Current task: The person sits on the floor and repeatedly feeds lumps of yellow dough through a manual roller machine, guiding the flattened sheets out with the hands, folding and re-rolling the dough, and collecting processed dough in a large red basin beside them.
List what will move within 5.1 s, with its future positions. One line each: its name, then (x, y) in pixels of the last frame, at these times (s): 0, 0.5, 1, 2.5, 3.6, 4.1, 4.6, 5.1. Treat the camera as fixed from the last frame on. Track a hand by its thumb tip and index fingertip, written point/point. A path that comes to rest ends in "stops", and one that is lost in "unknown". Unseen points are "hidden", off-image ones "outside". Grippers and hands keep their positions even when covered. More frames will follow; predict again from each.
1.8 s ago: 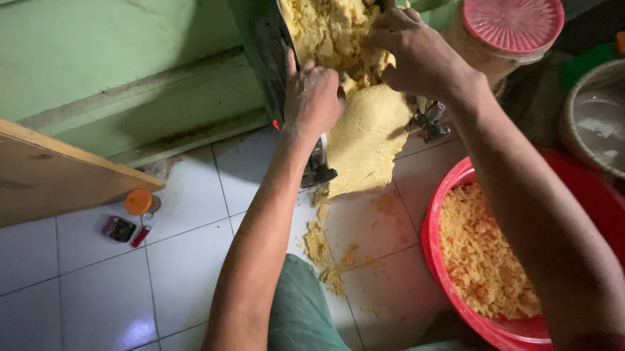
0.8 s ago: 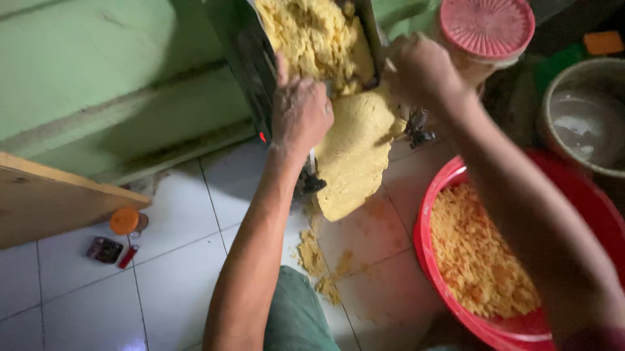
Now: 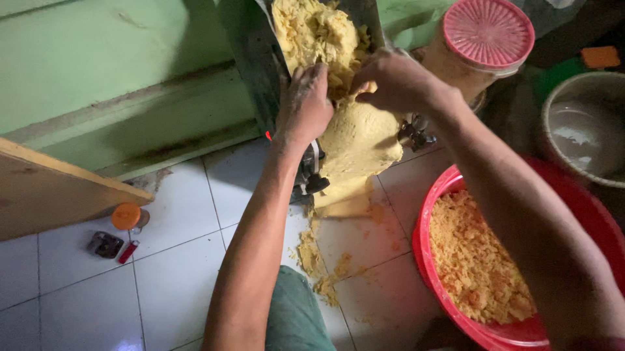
yellow dough sheet: (357, 146) (355, 147) (356, 145) (351, 153) (345, 175) (352, 192) (370, 179) (360, 153)
crumbly yellow dough lump: (317, 39) (318, 48) (317, 46) (312, 47) (324, 52) stops
left hand: (322, 94)/(322, 57) (323, 99)/(321, 92) (330, 101)/(337, 100) (330, 104)/(333, 96) (338, 198)/(324, 191) (346, 237)/(352, 220) (342, 143)/(341, 130) (336, 111)/(324, 103)
right hand: (353, 92)/(350, 88) (353, 82)/(341, 76) (372, 80)/(360, 80) (343, 65)/(340, 47) (359, 188)/(361, 175) (381, 229)/(378, 210) (391, 130)/(386, 121) (368, 94)/(368, 96)

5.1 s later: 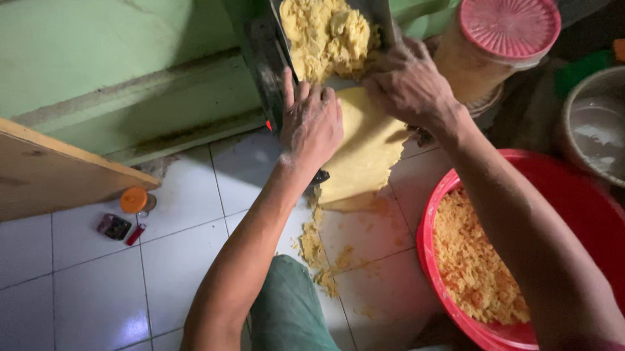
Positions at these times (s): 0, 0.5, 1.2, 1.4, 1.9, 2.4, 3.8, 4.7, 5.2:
yellow dough sheet: (361, 146) (363, 147) (361, 147) (362, 142) (363, 144) (361, 147) (360, 139) (354, 134) (354, 153)
left hand: (338, 102)/(326, 93) (346, 99)/(330, 87) (344, 101)/(336, 92) (343, 102)/(336, 101) (352, 108)/(340, 93) (335, 96)/(336, 92) (332, 97)/(335, 90) (297, 201)/(287, 190) (344, 196)/(339, 185)
right hand: (371, 85)/(372, 86) (371, 82)/(375, 81) (369, 80)/(380, 83) (372, 82)/(376, 84) (379, 75)/(390, 80) (385, 70)/(387, 75) (399, 70)/(396, 66) (380, 201)/(375, 203) (357, 173)/(362, 172)

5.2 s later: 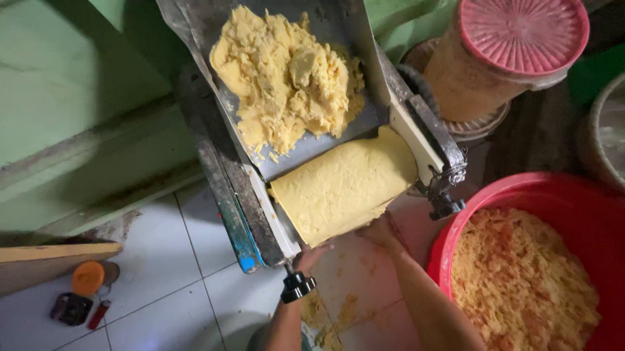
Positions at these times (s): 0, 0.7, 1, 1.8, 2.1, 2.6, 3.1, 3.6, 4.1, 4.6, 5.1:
yellow dough sheet: (344, 187) (356, 227) (356, 227) (356, 227) (358, 232) (362, 233) (361, 208) (356, 206) (343, 223) (338, 204) (345, 210)
crumbly yellow dough lump: (288, 80) (288, 80) (284, 54) (296, 86) (293, 83) (293, 84) (299, 96) (298, 92) (297, 93) (297, 94) (293, 90)
left hand: (338, 241)/(331, 226) (344, 302)/(353, 285) (287, 128)/(280, 74) (299, 182)/(307, 143) (300, 176)/(305, 152) (320, 191)/(310, 139) (398, 317)/(390, 308) (354, 238)/(340, 242) (343, 245)/(341, 230) (348, 229)/(337, 233) (362, 252)/(354, 240)
right hand: (351, 216)/(356, 210) (391, 204)/(392, 197) (337, 112)/(307, 83) (340, 166)/(332, 127) (349, 151)/(349, 131) (353, 154)/(341, 146) (363, 138)/(347, 133) (372, 127)/(352, 131) (357, 150)/(344, 157) (351, 147)/(319, 150) (317, 148)/(295, 162)

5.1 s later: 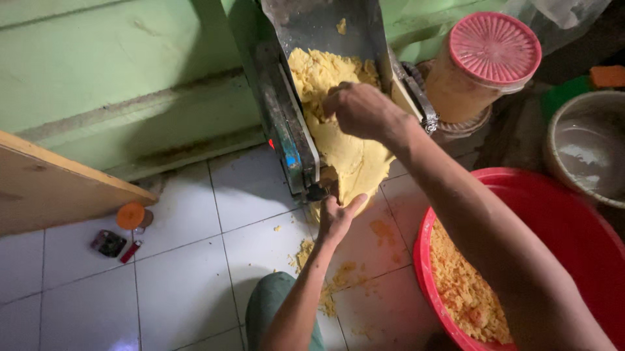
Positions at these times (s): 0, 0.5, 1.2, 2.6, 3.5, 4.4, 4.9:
yellow dough sheet: (353, 161) (356, 169) (345, 159) (339, 156) (301, 196) stops
crumbly yellow dough lump: (324, 80) (320, 84) (316, 88) (329, 102) (319, 113) (319, 119) (319, 119)
left hand: (362, 198)/(356, 193) (348, 210)/(345, 188) (348, 191)/(347, 184) (355, 185)/(350, 176) (362, 325)/(358, 303) (357, 310)/(353, 293) (357, 313)/(352, 297)
right hand: (342, 105)/(325, 115) (353, 97)/(331, 104) (348, 107)/(331, 114) (381, 93)/(381, 95) (325, 113)/(309, 96) (345, 34)/(328, 23) (349, 95)/(320, 91)

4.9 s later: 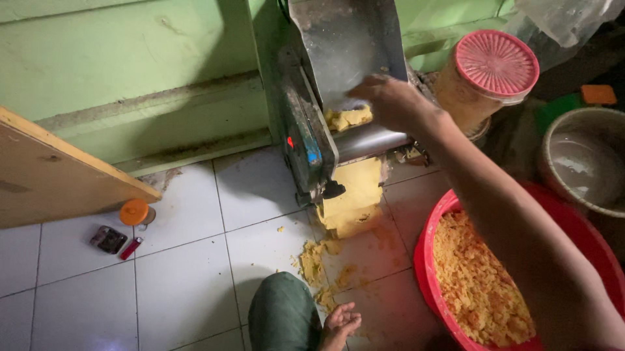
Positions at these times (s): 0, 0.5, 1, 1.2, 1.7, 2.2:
yellow dough sheet: (352, 197) (352, 197) (371, 160) (383, 159) (502, 181) (415, 153)
left hand: (362, 313)/(355, 298) (337, 242)/(315, 227) (343, 220)/(331, 213) (355, 234)/(343, 206) (370, 187)/(373, 170) (356, 114)/(346, 116)
right hand: (368, 99)/(340, 94) (404, 180)/(397, 158) (370, 203)/(373, 195) (381, 231)/(386, 200) (412, 175)/(411, 158) (391, 108)/(389, 109)

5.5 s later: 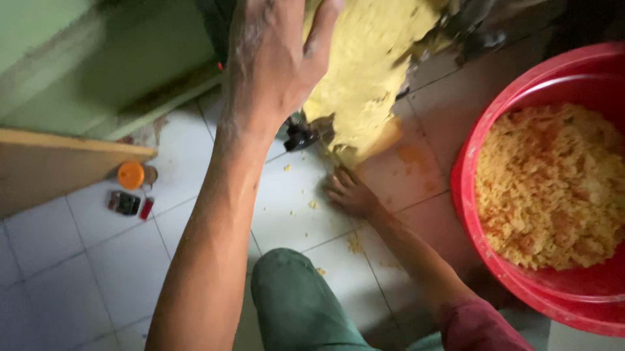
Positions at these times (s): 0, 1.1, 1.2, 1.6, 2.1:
yellow dough sheet: hidden (352, 97) (356, 100) (367, 87) (365, 134)
bunch of yellow dough scraps: (337, 166) (375, 155) (379, 154) hidden hidden
right hand: (324, 204)/(317, 187) (355, 191)/(355, 179) (369, 167)/(369, 163) (391, 43)/(379, 44) outside

